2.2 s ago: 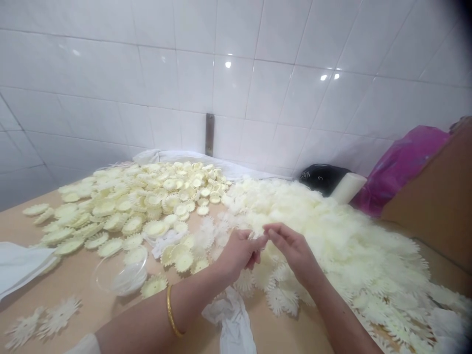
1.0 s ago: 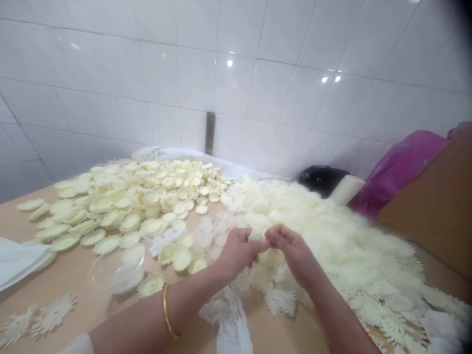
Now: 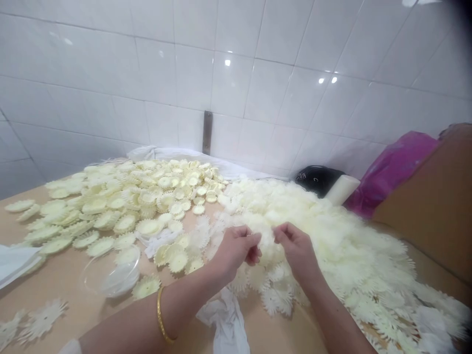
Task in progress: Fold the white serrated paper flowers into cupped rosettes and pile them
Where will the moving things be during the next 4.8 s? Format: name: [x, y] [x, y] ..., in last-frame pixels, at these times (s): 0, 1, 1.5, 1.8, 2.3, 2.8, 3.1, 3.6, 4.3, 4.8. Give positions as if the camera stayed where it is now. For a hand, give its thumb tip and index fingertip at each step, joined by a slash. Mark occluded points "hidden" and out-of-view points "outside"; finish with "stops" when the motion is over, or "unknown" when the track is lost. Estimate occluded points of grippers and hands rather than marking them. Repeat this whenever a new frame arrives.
small stack of white serrated paper flowers: [264, 239] [263, 241] [265, 243] [268, 240] [265, 238] [258, 240] [263, 239] [264, 240] [263, 237] [253, 235]
left hand: [263, 235]/[253, 246] [265, 239]/[253, 248] [270, 246]/[253, 253] [265, 238]/[258, 253] [264, 236]/[255, 252] [262, 237]/[259, 245] [268, 242]/[262, 251] [264, 234]/[258, 252] [265, 237]/[257, 247] [252, 226]/[249, 241]
right hand: [272, 228]/[278, 241] [286, 219]/[290, 237] [267, 236]/[269, 247] [284, 223]/[286, 237] [302, 218]/[299, 227] [285, 221]/[295, 235] [267, 239]/[270, 238] [266, 241]/[271, 246] [265, 236]/[267, 242] [296, 219]/[304, 237]

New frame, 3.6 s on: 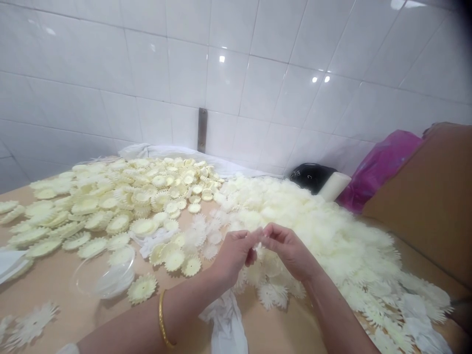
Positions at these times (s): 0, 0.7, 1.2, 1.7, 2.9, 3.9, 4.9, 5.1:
small stack of white serrated paper flowers: [260, 237] [259, 234] [250, 232] [260, 237] [251, 235] hidden hidden hidden
cream cupped stack of serrated paper flowers: [173, 258] [173, 258] [173, 258] [173, 258] [173, 258] [173, 258] [173, 258] [196, 254]
left hand: [260, 230]/[254, 249] [261, 234]/[253, 244] [248, 224]/[246, 238] [256, 229]/[258, 246] [252, 229]/[245, 240] [251, 298]/[249, 301] [168, 287]/[173, 299] [184, 272]/[193, 278]
right hand: [263, 237]/[267, 243] [261, 233]/[263, 239] [291, 215]/[298, 233] [267, 230]/[271, 242] [293, 223]/[292, 230] [282, 229]/[280, 230] [278, 231]/[276, 234] [270, 231]/[269, 237]

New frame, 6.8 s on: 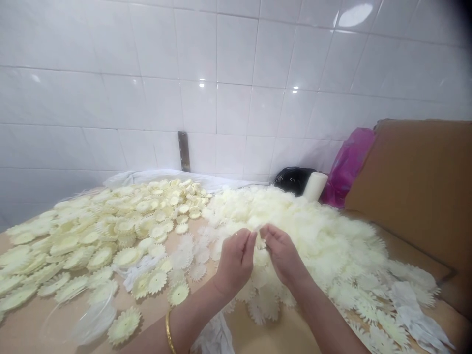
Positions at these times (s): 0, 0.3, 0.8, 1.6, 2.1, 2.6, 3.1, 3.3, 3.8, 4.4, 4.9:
clear plastic bowl: [81, 320] [81, 320] [81, 320] [81, 320] [81, 320] [78, 316] [161, 315] [202, 320] [215, 318] [229, 317] [229, 318]
cream cupped stack of serrated paper flowers: [259, 240] [257, 235] [250, 230] [259, 293] [253, 352] [255, 351] outside stops
left hand: [254, 235]/[250, 253] [250, 223]/[255, 239] [258, 233]/[259, 227] [265, 295]/[253, 292] outside [102, 327]/[74, 284] [172, 326]/[150, 267] [216, 335]/[202, 272] [236, 342]/[248, 295] [240, 333]/[235, 276] [241, 344]/[238, 286]
right hand: [261, 227]/[265, 242] [263, 235]/[259, 237] [263, 228]/[254, 222] [267, 290]/[265, 294] outside outside outside outside outside [258, 351]/outside outside

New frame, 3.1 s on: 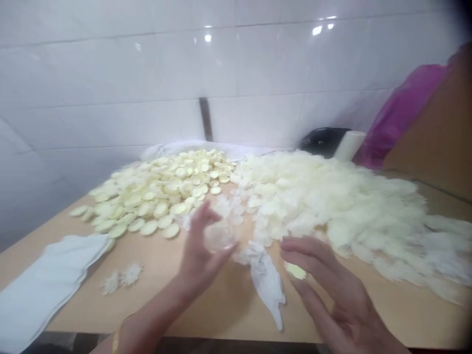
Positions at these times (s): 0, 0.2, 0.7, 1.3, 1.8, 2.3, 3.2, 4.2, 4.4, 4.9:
clear plastic bowl: [220, 236] [249, 240] [258, 241] [267, 242] [267, 243] [266, 244] [132, 241] [141, 241] stops
cream cupped stack of serrated paper flowers: [295, 269] [295, 269] [295, 269] [295, 269] [295, 269] [295, 269] [293, 264] [288, 262] [290, 266] [284, 211]
left hand: [230, 241]/[209, 202] [261, 248]/[248, 207] [274, 255]/[287, 221] [278, 250]/[274, 211] [280, 255]/[277, 217] [279, 250]/[269, 211] [156, 239]/[128, 214] unknown
right hand: [299, 279]/[279, 260] [285, 286]/[265, 254] [275, 279]/[264, 269] [294, 258]/[293, 275] [265, 256]/[257, 263] [304, 241]/[291, 260] [301, 255]/[302, 264] [298, 260]/[299, 264] [299, 260]/[300, 267] [291, 199]/[293, 204]

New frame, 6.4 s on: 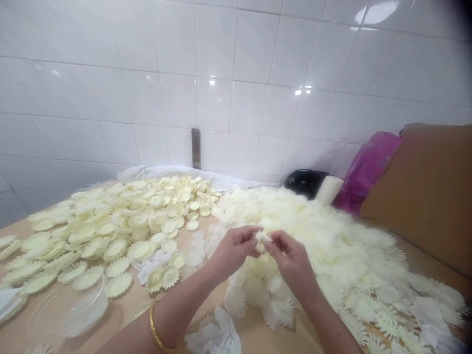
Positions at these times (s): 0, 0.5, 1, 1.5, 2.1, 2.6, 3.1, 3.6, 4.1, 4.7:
cream cupped stack of serrated paper flowers: [262, 240] [258, 249] [254, 245] [260, 243] [253, 237] [254, 246] [256, 246] [257, 244] [257, 247] [253, 258]
left hand: [262, 241]/[268, 232] [257, 246]/[259, 240] [255, 246]/[255, 251] [262, 246]/[259, 243] [259, 234]/[257, 243] [261, 242]/[255, 255] [256, 231]/[257, 251] [265, 245]/[261, 246] [263, 240]/[254, 257] [255, 229]/[244, 255]
right hand: [265, 240]/[265, 243] [262, 249]/[259, 253] [261, 250]/[252, 250] [267, 243]/[265, 248] [262, 252]/[252, 250] [275, 240]/[269, 239] [264, 244]/[261, 238] [265, 242]/[270, 245] [264, 243]/[263, 244] [258, 252]/[266, 263]

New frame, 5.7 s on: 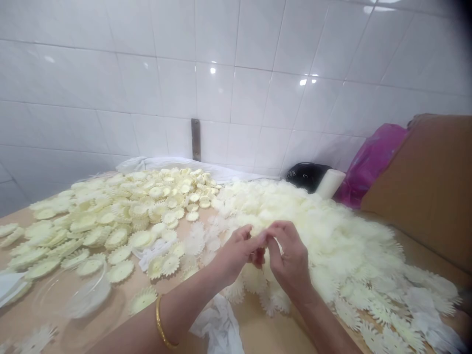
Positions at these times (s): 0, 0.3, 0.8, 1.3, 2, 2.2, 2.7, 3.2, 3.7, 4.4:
cream cupped stack of serrated paper flowers: [259, 234] [258, 236] [262, 238] [256, 248] [254, 240] [257, 240] [251, 248] [248, 246] [254, 250] [248, 246]
left hand: [269, 233]/[265, 235] [263, 230]/[260, 240] [268, 236]/[254, 245] [258, 245]/[244, 250] [268, 241]/[259, 234] [268, 239]/[262, 234] [261, 243]/[258, 248] [262, 238]/[247, 253] [264, 246]/[260, 252] [259, 245]/[243, 252]
right hand: [272, 235]/[264, 238] [269, 232]/[267, 239] [273, 230]/[273, 239] [301, 220]/[300, 230] [267, 231]/[268, 243] [273, 227]/[274, 240] [296, 221]/[295, 218] [257, 247]/[253, 237] [302, 217]/[298, 231] [261, 247]/[254, 238]

